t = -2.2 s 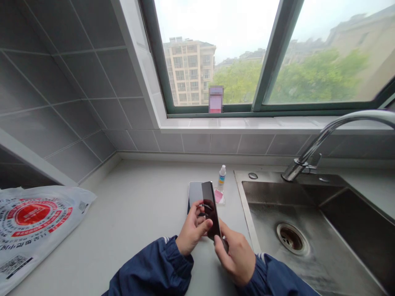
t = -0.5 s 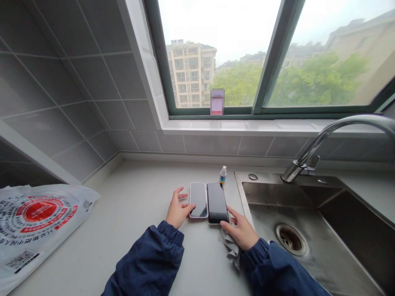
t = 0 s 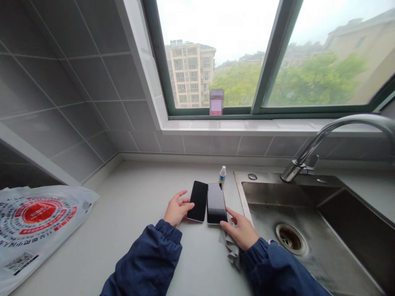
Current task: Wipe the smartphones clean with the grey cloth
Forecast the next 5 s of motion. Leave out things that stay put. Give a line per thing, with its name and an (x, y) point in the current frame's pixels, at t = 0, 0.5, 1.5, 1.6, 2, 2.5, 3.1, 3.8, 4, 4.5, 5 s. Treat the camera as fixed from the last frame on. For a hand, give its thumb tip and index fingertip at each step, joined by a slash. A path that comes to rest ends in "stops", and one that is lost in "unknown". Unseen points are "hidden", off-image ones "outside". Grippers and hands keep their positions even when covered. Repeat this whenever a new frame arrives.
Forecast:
white-edged smartphone: (197, 201) (198, 201) (210, 213) (209, 213) (210, 213) (214, 214) (215, 216) (213, 214) (213, 214) (212, 215) (214, 218)
grey cloth: (231, 247) (231, 247) (231, 214) (230, 214) (229, 215) (234, 214) (244, 205) (222, 214) (219, 216) (220, 220) (222, 220)
left hand: (196, 204)/(187, 192) (195, 204)/(198, 193) (205, 212)/(221, 212) (205, 213)/(220, 211) (206, 212)/(220, 212) (207, 212)/(223, 216) (204, 207)/(225, 216) (210, 218)/(217, 210) (212, 221)/(217, 212) (208, 222)/(215, 207) (207, 219)/(219, 214)
right hand: (222, 221)/(223, 207) (223, 219)/(225, 207) (232, 206)/(233, 201) (232, 205)/(234, 205) (230, 207)/(232, 208) (235, 205)/(239, 209) (243, 203)/(246, 205) (215, 243)/(206, 228) (227, 221)/(223, 217) (228, 207)/(226, 206) (232, 207)/(232, 202)

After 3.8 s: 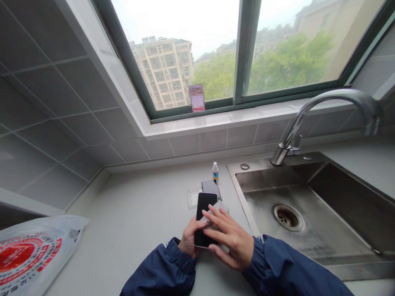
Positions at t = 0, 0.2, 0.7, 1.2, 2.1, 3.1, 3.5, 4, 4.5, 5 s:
white-edged smartphone: (206, 219) (205, 219) (204, 220) (206, 223) (205, 222) (206, 226) (208, 236) (213, 226) (211, 223) (211, 223)
grey cloth: (216, 215) (213, 219) (215, 221) (216, 221) (223, 236) (208, 224) (211, 221) (210, 232) (208, 234) (208, 235)
left hand: (206, 221)/(212, 210) (208, 224)/(213, 212) (204, 225)/(211, 207) (203, 222)/(215, 214) (196, 211)/(213, 211) (193, 208)/(214, 208) (196, 209)/(220, 210) (192, 208)/(218, 214) (189, 207)/(219, 211) (189, 207)/(219, 213)
right hand: (215, 245)/(203, 232) (223, 220)/(219, 216) (223, 205)/(222, 204) (227, 204)/(226, 199) (230, 224)/(218, 219) (209, 253)/(199, 230) (214, 256)/(202, 222) (211, 275)/(198, 231) (210, 282)/(197, 238) (207, 282)/(195, 240)

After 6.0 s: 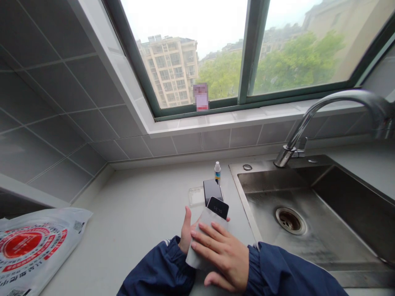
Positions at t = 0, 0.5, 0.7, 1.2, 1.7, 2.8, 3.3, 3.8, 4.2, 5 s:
white-edged smartphone: (212, 222) (213, 222) (210, 233) (209, 236) (213, 222) hidden (209, 235) (212, 221) (212, 231) (210, 233)
grey cloth: (206, 236) (207, 234) (212, 225) (214, 219) (206, 238) (207, 237) (215, 218) (208, 237) (212, 227) (217, 215)
left hand: (188, 205)/(223, 214) (189, 206)/(222, 212) (191, 207)/(220, 209) (192, 208)/(219, 206) (190, 205)/(222, 211) unknown
right hand: (203, 287)/(193, 245) (207, 277)/(195, 240) (211, 260)/(201, 227) (213, 243)/(207, 211) (206, 293)/(194, 245) (208, 287)/(196, 241) (215, 247)/(206, 218) (207, 285)/(196, 241) (211, 261)/(201, 228) (220, 224)/(213, 203)

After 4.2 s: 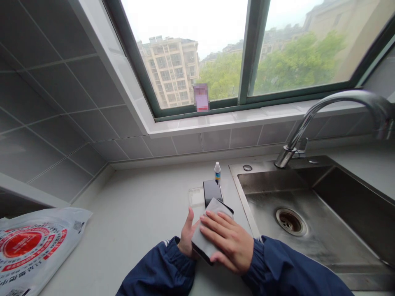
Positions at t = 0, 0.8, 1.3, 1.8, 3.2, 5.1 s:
white-edged smartphone: (212, 231) (210, 234) (208, 224) (208, 228) (209, 232) (209, 235)
grey cloth: (212, 228) (216, 215) (210, 226) (214, 223) stops
left hand: (193, 207)/(221, 211) (191, 208)/(218, 208) (189, 206)/(215, 204) (190, 207)/(214, 204) (191, 208)/(217, 207) (192, 206)/(219, 206)
right hand: (211, 262)/(201, 229) (220, 225)/(213, 203) (208, 265)/(200, 230) (213, 250)/(203, 223) (212, 252)/(203, 224) (212, 246)/(205, 218)

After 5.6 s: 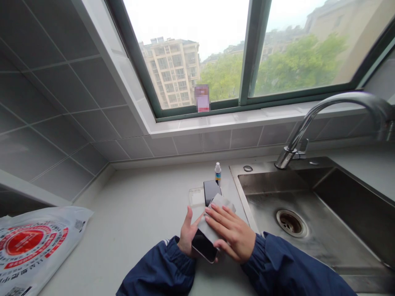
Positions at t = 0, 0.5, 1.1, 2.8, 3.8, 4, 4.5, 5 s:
white-edged smartphone: (209, 234) (212, 229) hidden (214, 225) (206, 225) (207, 228) (211, 229) (213, 223)
grey cloth: (215, 220) (212, 227) (211, 234) (210, 233) (211, 224) (214, 219) (211, 228) (208, 238)
right hand: (214, 247)/(205, 220) (211, 259)/(202, 228) (209, 270)/(199, 236) (205, 270)/(196, 236) (213, 256)/(203, 227) (213, 248)/(206, 218) (212, 261)/(201, 230) (207, 280)/(197, 242)

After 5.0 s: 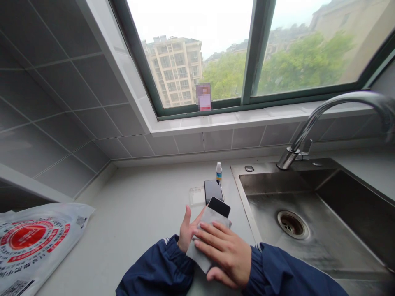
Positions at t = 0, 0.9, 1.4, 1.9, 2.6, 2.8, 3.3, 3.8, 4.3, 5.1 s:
white-edged smartphone: (212, 223) (207, 236) (207, 236) (207, 235) (208, 234) (208, 235) (209, 234) (210, 233) (214, 226) (206, 220)
grey cloth: (207, 238) (213, 220) (213, 219) (212, 219) (212, 219) (212, 219) (213, 219) (214, 219) (211, 231) (211, 231)
right hand: (206, 280)/(196, 242) (213, 244)/(205, 218) (213, 241)/(205, 217) (213, 240)/(204, 217) (213, 238)/(205, 216) (214, 238)/(205, 216) (215, 238)/(206, 216) (217, 236)/(207, 215) (204, 273)/(197, 234) (211, 260)/(201, 244)

